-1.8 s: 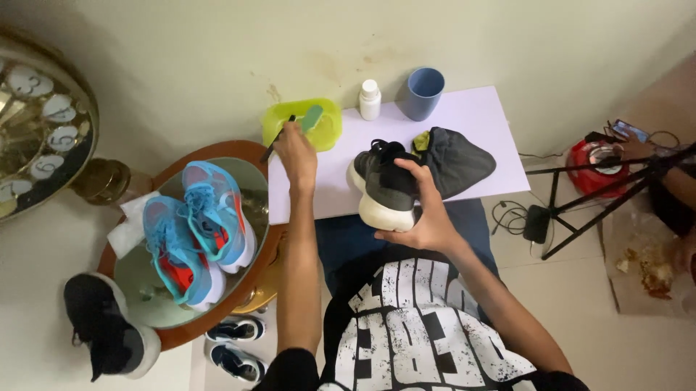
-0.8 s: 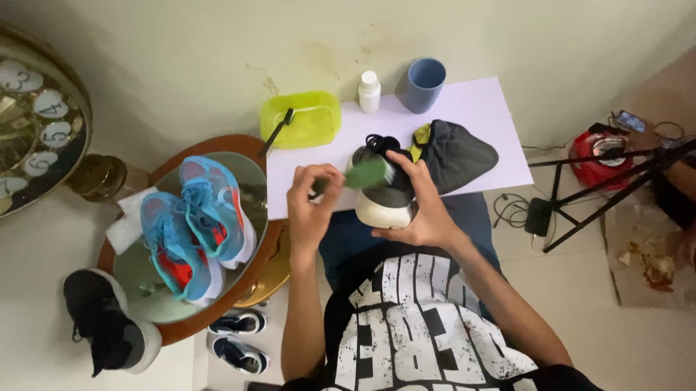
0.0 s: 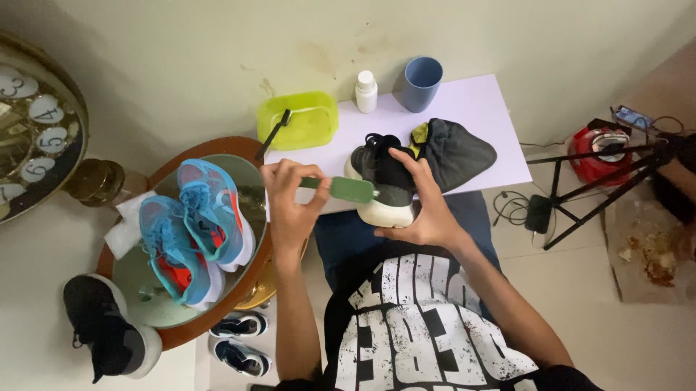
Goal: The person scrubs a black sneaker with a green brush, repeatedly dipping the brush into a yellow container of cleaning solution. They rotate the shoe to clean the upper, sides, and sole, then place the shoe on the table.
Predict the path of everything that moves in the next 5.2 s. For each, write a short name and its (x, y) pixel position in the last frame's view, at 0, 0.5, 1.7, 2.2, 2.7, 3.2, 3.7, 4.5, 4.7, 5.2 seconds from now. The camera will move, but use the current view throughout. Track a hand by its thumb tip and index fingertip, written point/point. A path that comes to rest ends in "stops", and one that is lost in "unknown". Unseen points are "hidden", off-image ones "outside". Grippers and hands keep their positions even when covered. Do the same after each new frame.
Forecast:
black sneaker with white sole: (384, 180) (384, 180) (368, 195) (368, 198) (370, 194) (370, 188) (370, 190) (370, 189) (365, 189) (364, 187)
green scrubbing brush: (341, 188) (343, 190) (347, 204) (347, 202) (354, 197) (352, 203) (338, 183) (332, 193) (363, 209) (337, 178)
left hand: (328, 178)/(322, 181) (329, 178)/(325, 184) (332, 184)/(333, 191) (337, 182)/(337, 193) (339, 178)/(339, 188) (339, 184)/(336, 194) (314, 176)/(329, 191) (306, 169)/(306, 201) (344, 173)/(326, 207) (305, 152)/(295, 189)
right hand: (373, 234)/(394, 143) (376, 235)/(398, 147) (370, 250)/(379, 157) (374, 255)/(381, 156) (374, 253)/(384, 150) (375, 247)/(388, 143) (375, 247)/(389, 142) (374, 246)/(387, 141) (365, 248)/(377, 140) (357, 236)/(380, 130)

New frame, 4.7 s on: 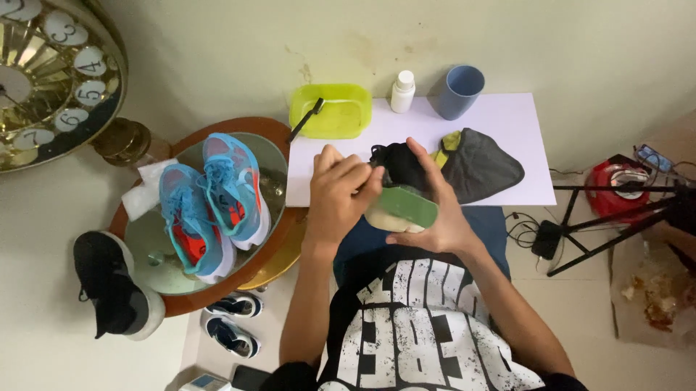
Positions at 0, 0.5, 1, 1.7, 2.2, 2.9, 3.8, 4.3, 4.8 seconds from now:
black sneaker with white sole: (400, 184) (401, 181) (398, 180) (405, 143) (387, 157) (401, 164) (400, 163) (406, 166) (412, 167)
green scrubbing brush: (398, 202) (379, 167) (391, 178) (359, 136) (353, 130) (373, 154) (389, 162) (399, 163) (397, 165)
left hand: (385, 164)/(361, 195) (352, 137)/(336, 172) (373, 139)/(353, 168) (383, 157)/(358, 138) (359, 146)/(348, 122) (356, 150)/(361, 130) (366, 139)/(353, 175) (379, 136)/(369, 173) (374, 141)/(368, 175)
right hand: (390, 242)/(420, 136) (386, 229)/(427, 126) (379, 227)/(425, 125) (405, 168)/(448, 109) (427, 198)/(426, 119) (394, 190)/(409, 113) (393, 186)/(407, 113) (393, 189)/(411, 117) (399, 187)/(420, 119)

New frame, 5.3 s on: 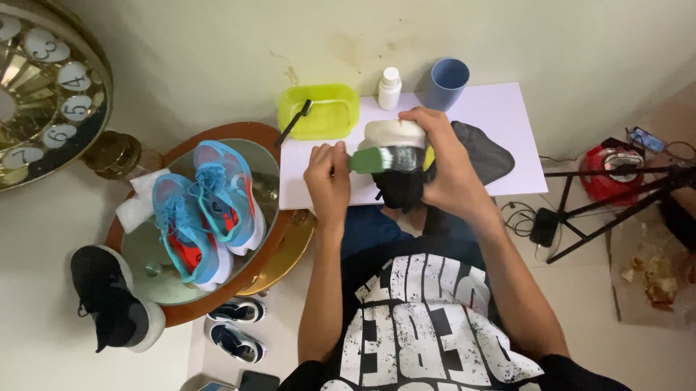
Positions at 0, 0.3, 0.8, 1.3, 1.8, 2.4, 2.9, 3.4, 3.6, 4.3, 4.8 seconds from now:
green scrubbing brush: (367, 161) (367, 158) (362, 161) (363, 164) (359, 162) (359, 163) (356, 159) (343, 148) (382, 160) (377, 159) (367, 161)
left hand: (341, 142)/(348, 172) (344, 136)/(352, 167) (343, 142)/(346, 171) (341, 141)/(348, 172) (330, 142)/(342, 171) (333, 150)/(346, 176) (332, 140)/(328, 173) (322, 123)/(312, 152) (364, 129)/(349, 162) (354, 133)/(340, 166) (345, 140)/(356, 167)
right hand: (385, 185)/(402, 114) (392, 179)/(413, 108) (393, 181)/(415, 111) (391, 186)/(410, 115) (385, 191)/(403, 116) (390, 180)/(413, 111) (392, 180)/(414, 111) (382, 177)/(403, 109) (378, 178)/(393, 114) (377, 179)/(401, 112) (378, 183)/(406, 117)

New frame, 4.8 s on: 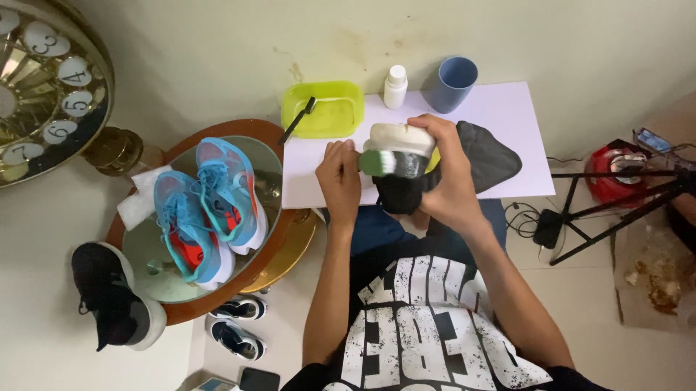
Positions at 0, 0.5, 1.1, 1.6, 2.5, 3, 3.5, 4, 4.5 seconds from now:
black sneaker with white sole: (399, 166) (401, 167) (399, 167) (401, 164) (404, 134) (401, 149) (416, 147) (415, 151) (411, 150)
green scrubbing brush: (373, 163) (379, 167) (372, 169) (375, 160) (371, 158) (362, 142) (383, 159) (396, 157) (394, 153)
left hand: (350, 141)/(361, 169) (353, 141)/(364, 170) (348, 143)/(352, 172) (349, 136)/(349, 167) (340, 150)/(373, 149) (343, 134)/(368, 123) (367, 143)/(356, 130) (376, 145)/(365, 133) (371, 133)/(361, 126)
right hand: (384, 187)/(414, 120) (386, 186)/(419, 119) (385, 184)/(416, 118) (384, 179)/(417, 116) (389, 179)/(450, 80) (423, 185)/(425, 117) (410, 206)/(404, 93) (404, 208)/(404, 97) (399, 207)/(420, 87)

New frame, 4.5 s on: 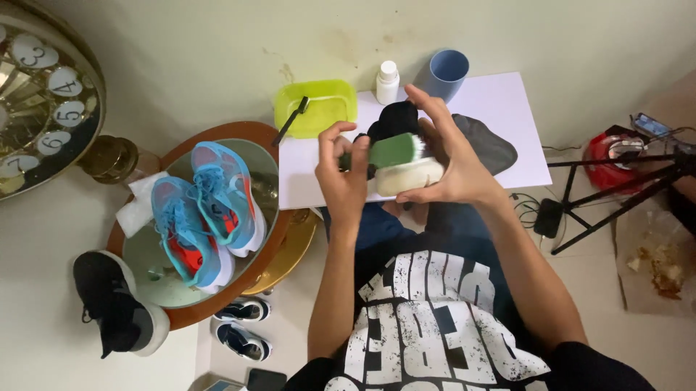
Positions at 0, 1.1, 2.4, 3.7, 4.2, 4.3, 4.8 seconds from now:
black sneaker with white sole: (402, 149) (404, 151) (403, 153) (404, 137) (404, 110) (400, 113) (381, 117)
green scrubbing brush: (386, 152) (378, 153) (347, 157) (329, 113) (338, 89) (338, 86) (310, 83)
left hand: (362, 133)/(352, 127) (361, 129)/(351, 120) (323, 146)/(328, 153) (322, 120)/(319, 122) (335, 125)/(337, 113) (337, 128)/(338, 113) (320, 120)/(315, 104)
right hand: (393, 207)/(408, 85) (396, 208)/(420, 86) (403, 206)/(446, 80) (412, 157)/(439, 71) (411, 85)/(455, 45) (398, 94)/(444, 50) (406, 134)/(400, 126)

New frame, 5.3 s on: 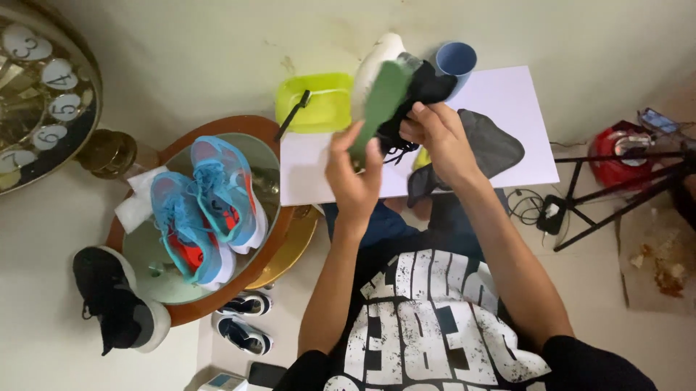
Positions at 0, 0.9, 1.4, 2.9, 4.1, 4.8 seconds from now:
black sneaker with white sole: (398, 91) (398, 98) (392, 94) (386, 106) (414, 92) (407, 107)
green scrubbing brush: (381, 106) (403, 118) (431, 88) (395, 123) (382, 147) (406, 105)
left hand: (373, 139)/(359, 122) (386, 147)/(383, 131) (412, 119)/(409, 105) (373, 151)/(374, 138) (374, 171)/(372, 160) (393, 132)/(389, 113)
right hand: (411, 112)/(402, 105) (461, 95)/(404, 91) (448, 107)/(399, 97) (457, 114)/(385, 109) (446, 102)/(421, 89) (460, 101)/(441, 105)

